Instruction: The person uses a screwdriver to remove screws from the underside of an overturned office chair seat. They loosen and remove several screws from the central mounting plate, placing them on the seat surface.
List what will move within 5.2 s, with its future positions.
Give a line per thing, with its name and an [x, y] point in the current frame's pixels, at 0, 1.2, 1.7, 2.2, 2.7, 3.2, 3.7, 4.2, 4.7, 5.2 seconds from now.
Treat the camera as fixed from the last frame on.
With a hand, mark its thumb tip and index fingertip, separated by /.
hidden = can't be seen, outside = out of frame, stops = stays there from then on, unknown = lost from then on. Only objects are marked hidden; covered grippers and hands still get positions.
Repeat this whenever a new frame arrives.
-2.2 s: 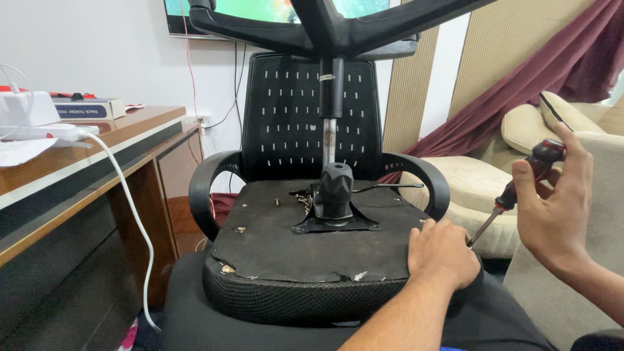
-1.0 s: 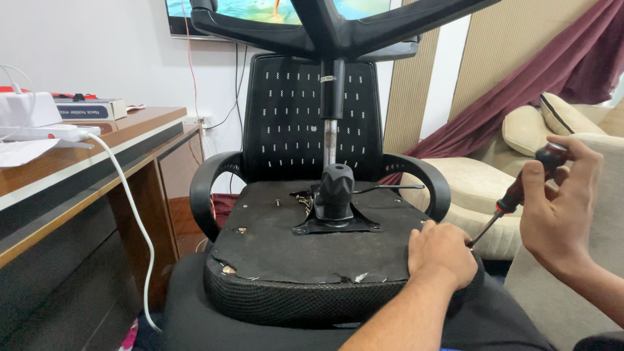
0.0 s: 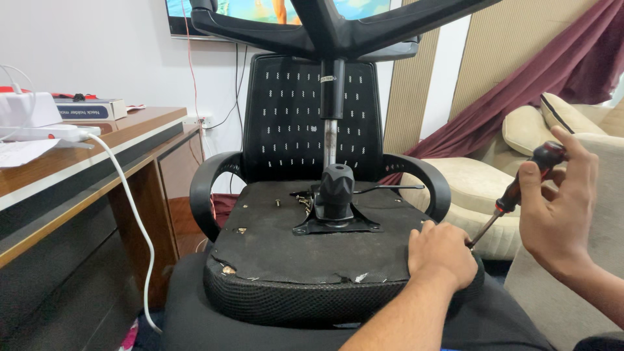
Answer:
left hand: [462, 252]/[469, 246] [475, 251]/[461, 254] [468, 252]/[467, 247] [472, 251]/[460, 251] [472, 250]/[465, 249] [471, 250]/[462, 249] [474, 253]/[459, 255] [468, 250]/[465, 247] [472, 252]/[460, 252] [470, 252]/[464, 247]

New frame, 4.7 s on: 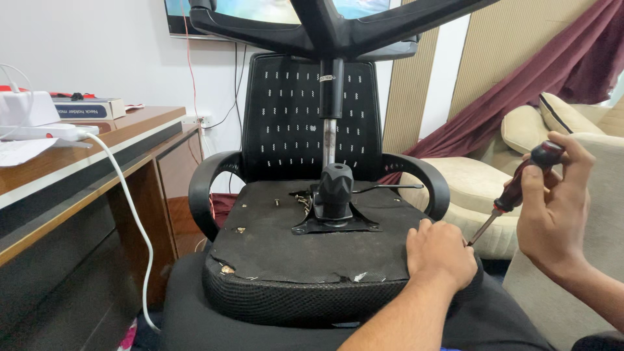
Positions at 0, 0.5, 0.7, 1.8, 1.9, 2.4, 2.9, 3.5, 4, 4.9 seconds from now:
right hand: [530, 172]/[551, 139] [517, 173]/[553, 136] [516, 169]/[556, 137] [510, 171]/[557, 127] [512, 171]/[559, 132] [513, 169]/[549, 133] [524, 169]/[547, 134] [524, 170]/[557, 138] [514, 168]/[550, 133] [515, 167]/[551, 132]

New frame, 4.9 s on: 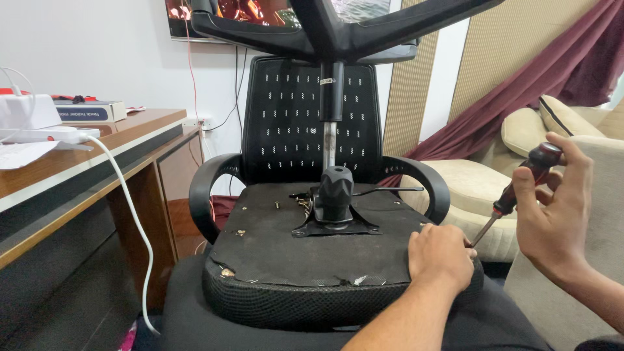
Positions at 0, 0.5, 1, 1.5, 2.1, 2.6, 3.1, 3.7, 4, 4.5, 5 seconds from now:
right hand: [515, 171]/[550, 136] [527, 172]/[556, 139] [545, 174]/[563, 134] [521, 168]/[572, 131] [521, 171]/[557, 138] [519, 169]/[559, 135] [534, 171]/[565, 133] [511, 176]/[559, 133] [510, 176]/[558, 136] [534, 174]/[561, 136] [518, 169]/[554, 135]

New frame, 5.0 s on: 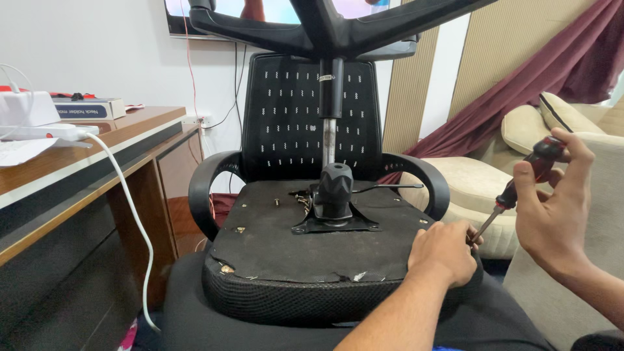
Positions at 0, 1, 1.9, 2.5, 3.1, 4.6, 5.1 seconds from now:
right hand: [518, 164]/[554, 130] [522, 166]/[558, 141] [523, 165]/[576, 133] [520, 166]/[559, 135] [531, 169]/[577, 132] [537, 170]/[561, 141] [521, 170]/[562, 134]

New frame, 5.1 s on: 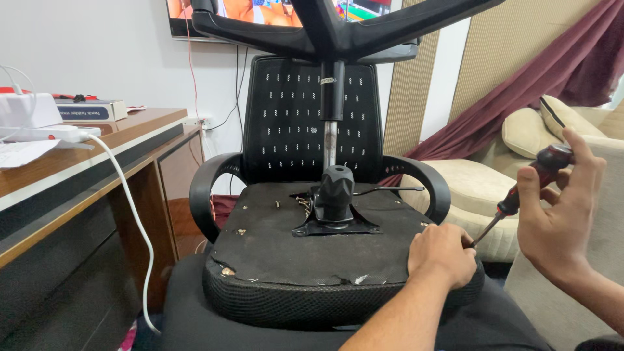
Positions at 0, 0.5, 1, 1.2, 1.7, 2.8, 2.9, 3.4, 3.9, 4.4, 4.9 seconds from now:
right hand: [524, 173]/[565, 138] [521, 171]/[564, 143] [553, 172]/[569, 144] [545, 174]/[565, 143] [518, 169]/[552, 137] [522, 171]/[564, 138] [522, 174]/[566, 135] [533, 172]/[556, 137] [521, 172]/[569, 132] [532, 175]/[563, 142] [516, 168]/[558, 133]

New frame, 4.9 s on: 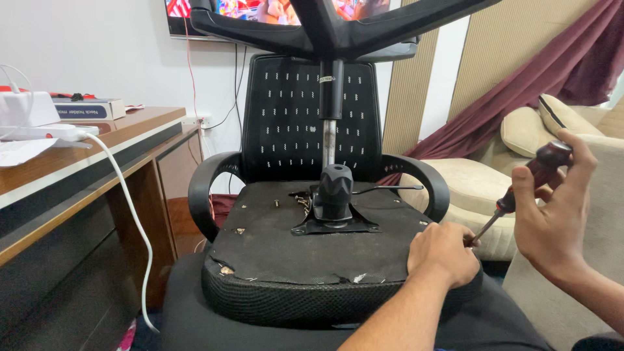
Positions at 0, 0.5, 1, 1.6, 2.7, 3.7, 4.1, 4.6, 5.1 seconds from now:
red and black screwdriver: [517, 194] [514, 191] [520, 195] [519, 192] [517, 193] [523, 194] [524, 194] [492, 185] [467, 222]
right hand: [516, 167]/[557, 131] [520, 165]/[565, 132] [524, 170]/[560, 142] [521, 169]/[570, 147] [526, 165]/[563, 136] [552, 170]/[573, 145] [553, 169]/[575, 147] [510, 171]/[551, 160] [468, 220]/[501, 225]

